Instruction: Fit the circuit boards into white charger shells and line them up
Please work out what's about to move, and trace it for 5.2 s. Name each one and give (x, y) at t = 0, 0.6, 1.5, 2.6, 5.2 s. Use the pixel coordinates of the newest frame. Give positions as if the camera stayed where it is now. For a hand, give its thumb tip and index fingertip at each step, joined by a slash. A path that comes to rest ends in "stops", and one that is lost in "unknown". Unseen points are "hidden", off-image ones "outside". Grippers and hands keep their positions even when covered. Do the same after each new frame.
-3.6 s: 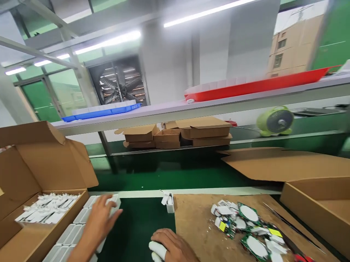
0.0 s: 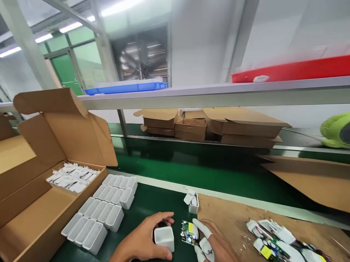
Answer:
white charger shell: (164, 238) (167, 230) (171, 231) (173, 236) hidden
circuit board with plug cap: (190, 233) (191, 225) (186, 237) (184, 240) hidden
left hand: outside/(172, 214) (169, 247)/(172, 208) (172, 243)/(172, 209) (169, 241)/(173, 211) unknown
right hand: (210, 252)/(194, 227) (204, 240)/(198, 219) (204, 258)/(195, 228) outside/(188, 232) unknown

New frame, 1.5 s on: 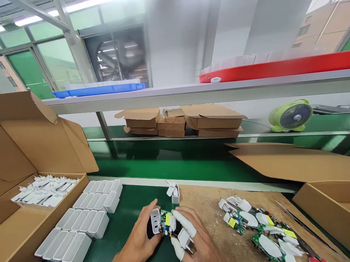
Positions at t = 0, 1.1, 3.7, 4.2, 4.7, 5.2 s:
white charger shell: (156, 221) (157, 224) hidden (158, 226) (153, 223) (162, 225)
circuit board with plug cap: (167, 222) (167, 225) hidden (162, 223) (157, 221) (154, 208)
right hand: (183, 236)/(174, 212) (185, 250)/(169, 217) unknown

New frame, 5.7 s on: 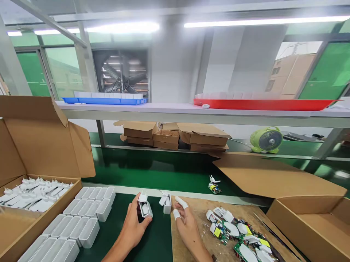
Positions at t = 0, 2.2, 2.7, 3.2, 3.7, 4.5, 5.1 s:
white charger shell: (145, 209) (154, 202) stops
circuit board with plug cap: (145, 206) (154, 197) stops
white charger shell: (89, 232) hidden hidden (128, 235) (155, 231) (145, 224) (146, 219)
circuit board with plug cap: (214, 188) (214, 188) (178, 183) (189, 233) (182, 239) (160, 218) (155, 224)
left hand: (148, 217)/(142, 195) (119, 236)/(122, 222) unknown
right hand: (172, 213)/(172, 198) (172, 214)/(169, 199) (175, 181)/(179, 180) (199, 227)/(192, 211) (185, 244)/(186, 241) (170, 231)/(161, 209) (168, 242)/(160, 213)

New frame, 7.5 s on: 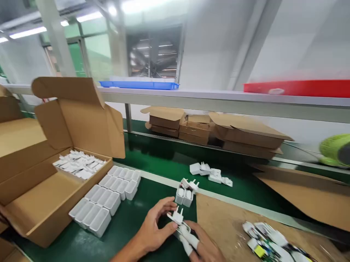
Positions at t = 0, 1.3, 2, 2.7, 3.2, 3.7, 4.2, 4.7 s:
white charger shell: (180, 230) (179, 236) (178, 236) (190, 237) (181, 229) (171, 226) (174, 238) (166, 222)
circuit board with plug cap: (181, 226) (179, 233) (178, 234) hidden hidden (178, 227) (183, 240) (181, 228)
left hand: (178, 224)/(175, 201) (170, 223)/(171, 227) (170, 223)/(168, 229) (182, 244)/(180, 214) (181, 245)/(177, 210) (168, 235)/(168, 226) (172, 242)/(184, 225) (174, 234)/(170, 209)
right hand: (195, 242)/(178, 227) (191, 257)/(175, 242) (184, 249)/(174, 234) (194, 228)/(180, 225) (190, 229)/(184, 221) (188, 230)/(183, 221) (186, 254)/(179, 238) (190, 245)/(187, 232)

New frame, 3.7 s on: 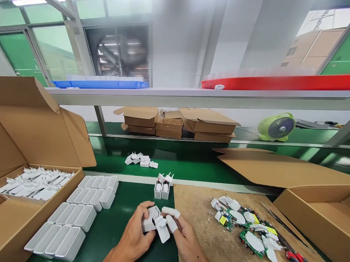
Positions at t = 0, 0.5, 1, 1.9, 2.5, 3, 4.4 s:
white charger shell: (150, 219) (154, 229) (146, 216) (149, 222) (149, 220) (149, 222) (154, 221)
circuit board with plug cap: (156, 218) (162, 228) (159, 217) (156, 220) stops
left hand: (149, 228)/(147, 220) (153, 234)/(162, 214) (154, 225)/(149, 203) (150, 222)/(154, 209) (150, 222)/(154, 207) (151, 222)/(154, 210) (163, 232)/(161, 215)
right hand: (165, 218)/(161, 211) (165, 240)/(159, 227) (168, 231)/(164, 220) (169, 239)/(159, 221) (169, 238)/(158, 221) (170, 240)/(159, 222) (166, 230)/(161, 212)

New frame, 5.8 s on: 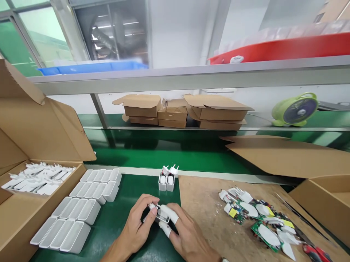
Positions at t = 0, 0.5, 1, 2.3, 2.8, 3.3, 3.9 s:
white charger shell: (161, 215) (169, 217) (163, 215) (157, 188) stops
circuit board with plug cap: (161, 214) hidden hidden (157, 183) stops
white charger shell: (110, 191) (110, 191) (110, 191) (110, 191) (142, 207) (152, 216) (150, 220)
circuit board with plug cap: (235, 213) (235, 213) (235, 213) (235, 213) (235, 213) (233, 218) (196, 215)
left hand: (154, 206)/(160, 202) (162, 223)/(158, 199) (163, 221)/(156, 195) (141, 182)/(138, 169) (144, 211)/(139, 214) (161, 226)/(154, 222) (162, 236)/(156, 224)

